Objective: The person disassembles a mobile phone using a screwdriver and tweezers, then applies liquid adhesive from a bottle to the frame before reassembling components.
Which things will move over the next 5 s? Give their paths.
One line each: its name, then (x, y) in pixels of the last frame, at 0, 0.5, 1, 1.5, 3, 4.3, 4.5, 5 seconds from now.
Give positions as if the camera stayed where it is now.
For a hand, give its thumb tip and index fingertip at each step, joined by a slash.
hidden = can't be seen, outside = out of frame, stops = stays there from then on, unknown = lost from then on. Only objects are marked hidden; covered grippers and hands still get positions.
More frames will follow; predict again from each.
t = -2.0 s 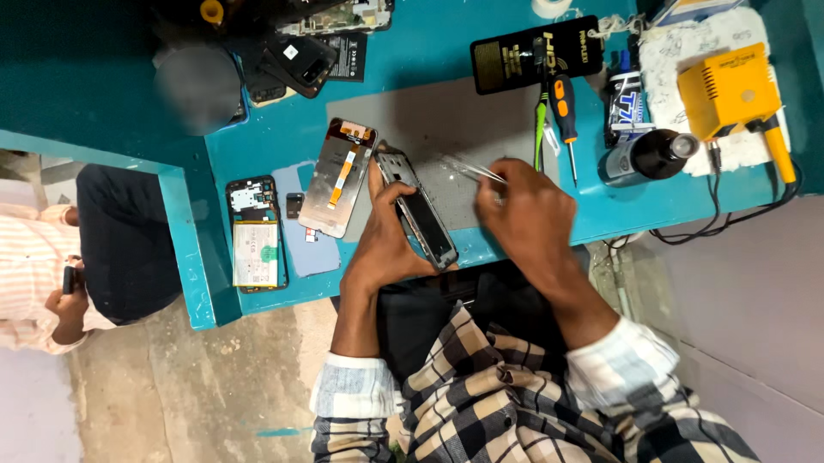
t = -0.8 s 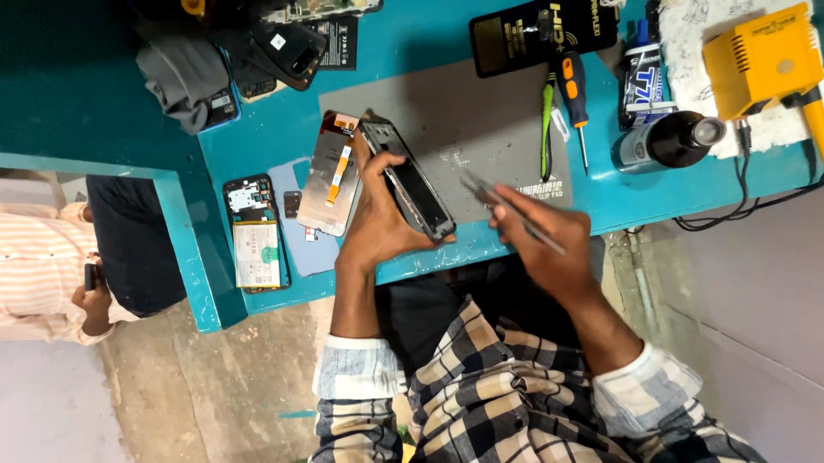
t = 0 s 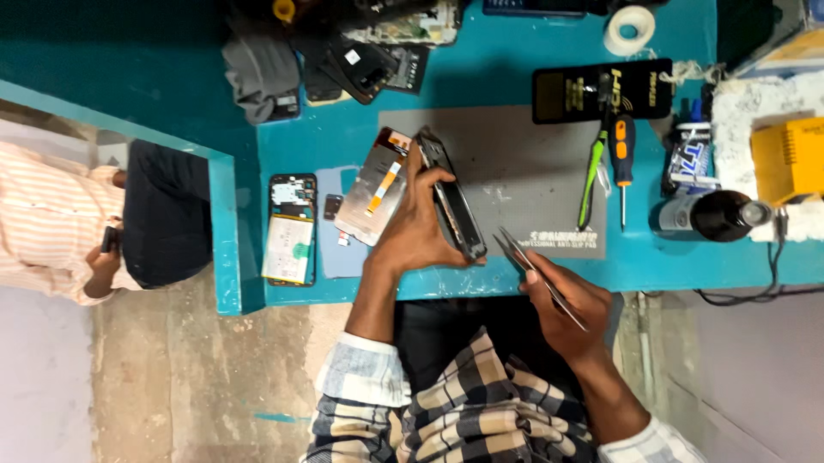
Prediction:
metal tweezers: (542, 279) (538, 288) (532, 288) (530, 288) (518, 281) (514, 277) (513, 267) (511, 260)
right hand: (531, 271)/(532, 250) (523, 280)/(525, 261) (518, 281)/(521, 263) (515, 279)/(518, 262) (506, 276)/(507, 251) (500, 269)/(502, 241) (501, 265)/(503, 239) (497, 259)/(499, 231)

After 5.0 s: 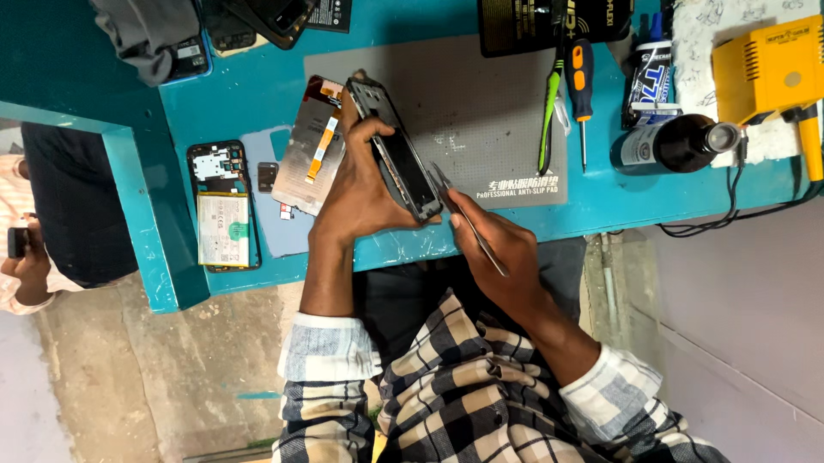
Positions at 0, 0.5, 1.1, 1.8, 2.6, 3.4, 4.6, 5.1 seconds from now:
metal tweezers: (467, 220) (469, 221) (467, 203) (479, 196) (473, 206) (471, 208) (466, 210) (448, 162)
right hand: (453, 220)/(452, 189) (453, 219)/(452, 187) (450, 204)/(450, 172) (462, 194)/(461, 163) (456, 204)/(456, 172) (453, 206)/(453, 173) (446, 197)/(445, 161) (430, 151)/(428, 117)

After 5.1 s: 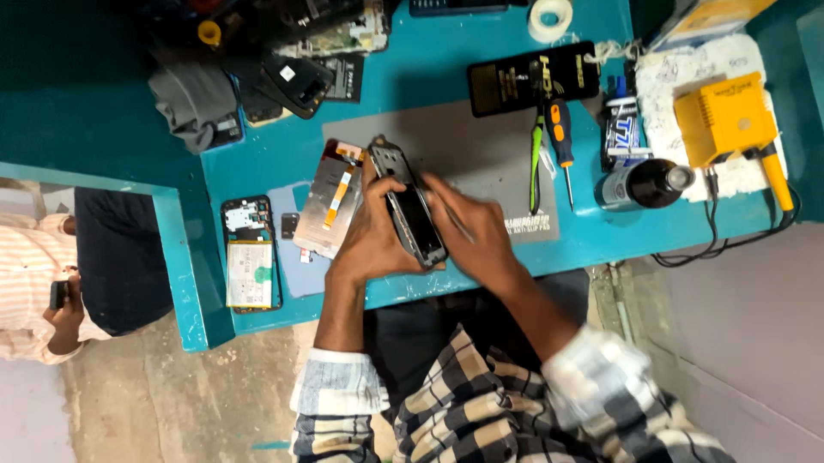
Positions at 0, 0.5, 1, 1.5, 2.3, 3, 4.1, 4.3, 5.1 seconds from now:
phone mid-frame with black panel: (408, 205) (407, 211) (409, 206) (409, 208) (413, 210) (411, 209) (400, 305) (396, 322) (387, 330)
metal tweezers: (448, 212) (440, 203) (461, 238) (460, 241) (475, 262) (478, 263) (457, 235) stops
green and black brush: (537, 147) (537, 147) (537, 147) (537, 147) (537, 147) (537, 147) (539, 111) (535, 117) (514, 286)
left hand: (436, 264)/(396, 185) (437, 271)/(395, 190) (437, 271)/(395, 188) (436, 268)/(395, 187) (441, 271)/(401, 189) (444, 273)/(401, 187) (462, 369)/(370, 293) (458, 388)/(365, 310) (453, 418)/(348, 319)
right hand: (432, 203)/(428, 176) (428, 199)/(424, 176) (445, 228)/(442, 200) (446, 232)/(444, 203) (463, 261)/(462, 235) (463, 262)/(463, 235) (523, 170)/(524, 142) (537, 164)/(528, 132) (517, 289)/(512, 263)

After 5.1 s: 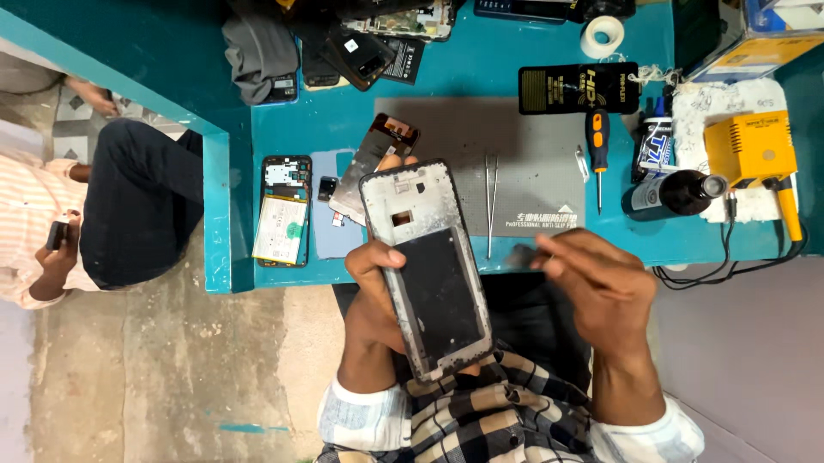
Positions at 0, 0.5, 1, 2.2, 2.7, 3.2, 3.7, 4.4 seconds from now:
phone mid-frame with black panel: (426, 269) (414, 258) (419, 252) (424, 273) (420, 291) (424, 295) (426, 293) (437, 298)
green and black brush: (541, 261) (560, 295) (563, 259) (551, 285) (556, 332) (556, 328) (564, 334) (572, 343)
left hand: (472, 368)/(395, 247) (470, 351)/(391, 239) (471, 330)/(388, 237) (466, 332)/(385, 256) (392, 299)/(384, 194) (397, 300)/(388, 177) (405, 299)/(389, 174) (444, 327)/(398, 231)
right hand: (544, 263)/(546, 235) (565, 284)/(566, 271) (571, 279)/(567, 257) (516, 294)/(508, 276) (498, 327)/(505, 308) (499, 333)/(508, 320) (501, 331)/(510, 317) (503, 329)/(510, 311)

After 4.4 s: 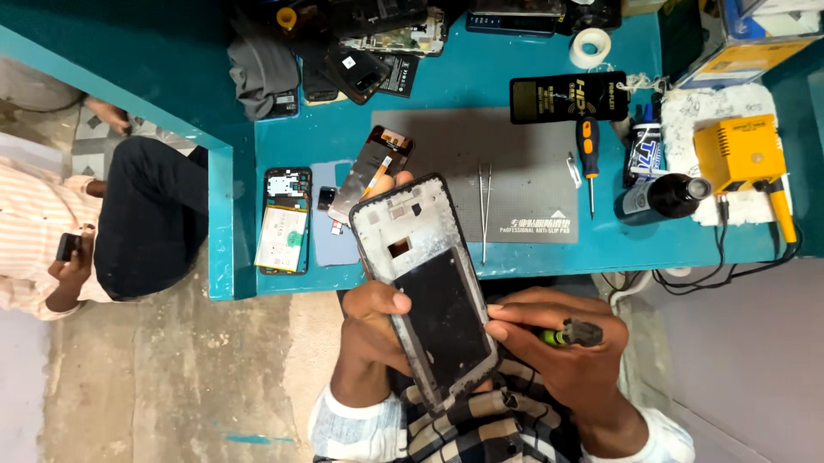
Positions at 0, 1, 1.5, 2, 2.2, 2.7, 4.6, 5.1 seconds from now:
phone mid-frame with black panel: (425, 292) (427, 290) (415, 285) (397, 269) (406, 256) (435, 225) hidden hidden
green and black brush: (560, 337) (504, 251) (495, 256) (507, 311) (539, 255) (543, 186) stops
orange and black screwdriver: (588, 154) (588, 154) (588, 154) (588, 154) (588, 154) (591, 130) hidden hidden
left hand: (433, 321)/(386, 228) (459, 354)/(408, 304) (457, 343)/(395, 291) (456, 327)/(378, 261) (459, 317)/(382, 239) (469, 288)/(419, 206) (453, 281)/(423, 214) (452, 287)/(423, 215)
right hand: (493, 324)/(498, 306) (514, 264)/(507, 234) (516, 272)/(499, 252) (517, 303)/(498, 285) (536, 272)/(525, 244) (578, 164)/(585, 130) outside unknown

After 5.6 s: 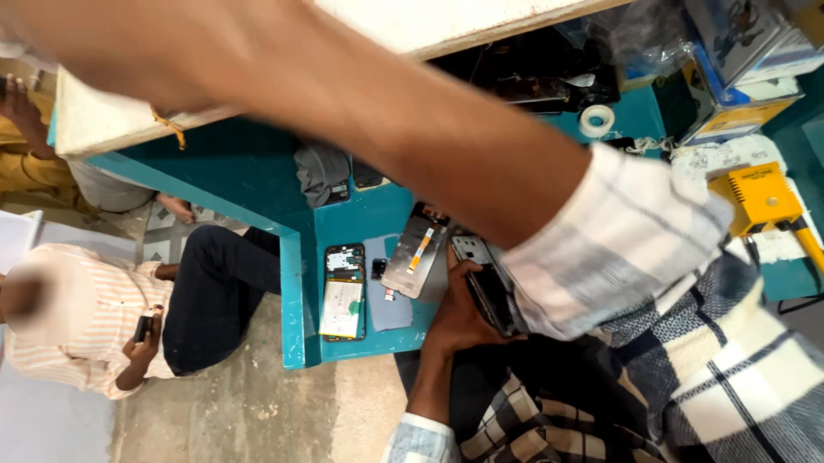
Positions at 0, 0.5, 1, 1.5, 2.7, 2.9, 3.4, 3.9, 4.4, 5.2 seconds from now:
phone mid-frame with black panel: (484, 283) (474, 264) (485, 290) (478, 289) (482, 279) stops
metal tweezers: (542, 263) (542, 263) (542, 263) (542, 263) (599, 251) (585, 253) (566, 243) (551, 243) stops
green and black brush: (580, 238) (580, 238) (570, 244) (589, 219) (582, 224) stops
left hand: (518, 342)/(472, 264) (520, 339)/(468, 269) (520, 343)/(470, 272) (515, 339)/(460, 272) (510, 332)/(472, 261) (509, 331)/(473, 260) (508, 329)/(475, 257) (516, 337)/(478, 257) (514, 329)/(480, 251) (512, 331)/(477, 255)
right hand: (60, 75)/(50, 49) (508, 326)/(498, 316) (559, 256)/(577, 235) (560, 252)/(558, 226) (560, 273)/(562, 256) (540, 275)/(550, 258) (534, 282)/(535, 265) (520, 284)/(522, 271) stops

